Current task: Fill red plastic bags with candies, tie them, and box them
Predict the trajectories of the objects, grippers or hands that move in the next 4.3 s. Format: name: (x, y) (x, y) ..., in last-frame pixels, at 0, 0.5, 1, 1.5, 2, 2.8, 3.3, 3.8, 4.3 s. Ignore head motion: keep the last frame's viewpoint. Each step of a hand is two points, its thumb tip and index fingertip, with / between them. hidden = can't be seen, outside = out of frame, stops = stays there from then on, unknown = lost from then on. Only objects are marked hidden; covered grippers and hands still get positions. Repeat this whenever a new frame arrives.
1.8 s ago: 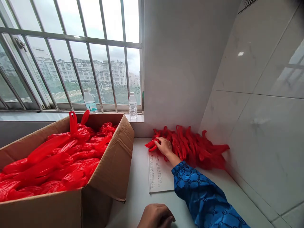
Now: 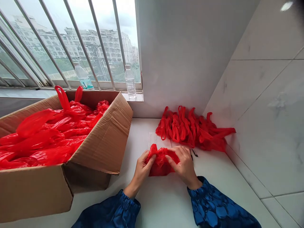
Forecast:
red plastic bag of candies: (161, 162) (160, 165) (160, 167) (162, 167) (162, 169) (163, 170) (163, 165) (164, 167) (170, 166)
left hand: (155, 155)/(158, 158) (145, 154)/(143, 150) (155, 156)/(155, 155) (157, 158)/(160, 156) (155, 155)/(157, 157) (155, 155)/(158, 152) (151, 154)/(154, 147) (158, 159)/(155, 164) (164, 166)/(164, 157)
right hand: (168, 156)/(168, 152) (170, 155)/(166, 155) (168, 157)/(164, 157) (169, 157)/(165, 156) (168, 156)/(165, 156) (171, 157)/(170, 158) (172, 163)/(177, 164) (168, 168)/(172, 170) (176, 164)/(175, 159)

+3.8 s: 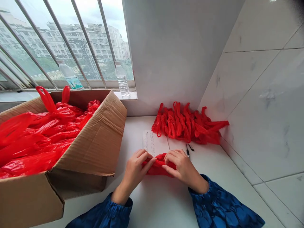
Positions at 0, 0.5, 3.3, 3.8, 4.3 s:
left hand: (154, 157)/(151, 162) (160, 164)/(160, 155) (151, 189)/(150, 175) (152, 170)/(150, 166) (141, 165)/(147, 160)
right hand: (164, 165)/(168, 167) (171, 161)/(171, 156) unknown

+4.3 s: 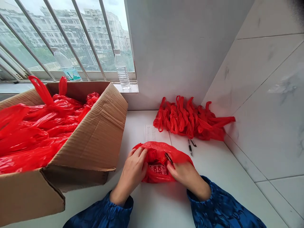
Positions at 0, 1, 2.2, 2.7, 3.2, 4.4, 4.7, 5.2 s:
red plastic bag of candies: (161, 161) (163, 166) (163, 166) (163, 166) (161, 163) (161, 170) (161, 170) (164, 162)
red and white double-happiness candy packet: (169, 158) (160, 158) (157, 160) (155, 162) (161, 155) hidden hidden hidden
white candy pack with red lettering: (158, 170) (158, 170) (158, 170) (158, 170) (158, 170) (158, 156) (159, 156) (163, 171)
left hand: (142, 160)/(149, 155) (152, 156)/(153, 152) (151, 154)/(147, 164) (145, 153)/(144, 164) (154, 167)/(150, 172) (154, 163)/(155, 151) (153, 162)/(152, 147) (152, 162)/(150, 155)
right hand: (168, 161)/(162, 152) (165, 152)/(162, 144) (165, 154)/(168, 162) (165, 156)/(170, 166) (163, 159)/(163, 162) (163, 167)/(160, 147) (168, 166)/(160, 147) (162, 171)/(158, 158)

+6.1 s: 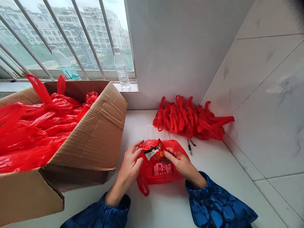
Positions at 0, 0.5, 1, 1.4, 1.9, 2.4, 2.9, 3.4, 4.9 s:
red plastic bag of candies: (161, 165) (163, 165) (162, 164) (164, 175) (166, 174) (164, 171) (159, 182) (156, 168) (155, 157)
dark red and gold snack packet: (155, 153) (155, 164) (155, 172) (155, 172) (155, 172) hidden hidden hidden hidden
left hand: (141, 155)/(149, 151) (148, 156)/(151, 163) (144, 152)/(149, 147) (150, 212)/(158, 188) (150, 190)/(155, 191) (125, 144)/(135, 145) (168, 148)/(168, 156) (152, 137)/(155, 133) (153, 152)/(142, 134)
right hand: (164, 152)/(157, 154) (165, 148)/(165, 153) (167, 150)/(165, 150) (182, 163)/(178, 152) (190, 151)/(187, 151) (192, 132)/(188, 127) (155, 147)/(148, 135) (161, 145)/(156, 133) (157, 165)/(156, 133)

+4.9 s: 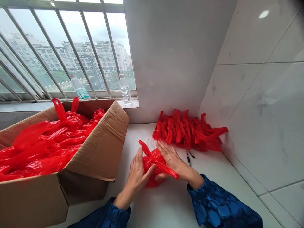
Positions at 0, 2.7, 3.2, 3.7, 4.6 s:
red plastic bag of candies: (154, 168) (98, 111) (97, 113) (97, 116) (97, 116)
left hand: (153, 163)/(143, 146) (101, 94)/(97, 93) unknown
right hand: (157, 177)/(156, 145) (162, 174)/(165, 182) (160, 174)/(165, 180) (162, 159)/(162, 164) (164, 124)/(161, 124)

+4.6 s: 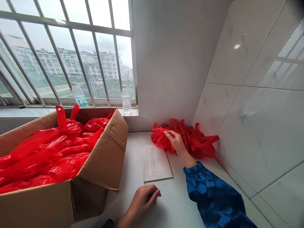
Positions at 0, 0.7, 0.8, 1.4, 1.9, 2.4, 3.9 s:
red plastic bag of candies: (160, 137) (170, 183) (171, 182) (165, 183) (160, 173) (165, 180) (165, 175)
left hand: (159, 191)/(159, 199) (166, 178)/(167, 174) (171, 189)/(170, 179) (160, 175)/(162, 177) (145, 165)/(146, 164) (161, 177)/(163, 176) (152, 172)/(156, 167)
right hand: (165, 132)/(162, 133) (175, 163)/(177, 170) (177, 163)/(178, 170) (169, 174)/(166, 175) (181, 167)/(176, 165) (169, 175)/(169, 175) (180, 166)/(178, 168)

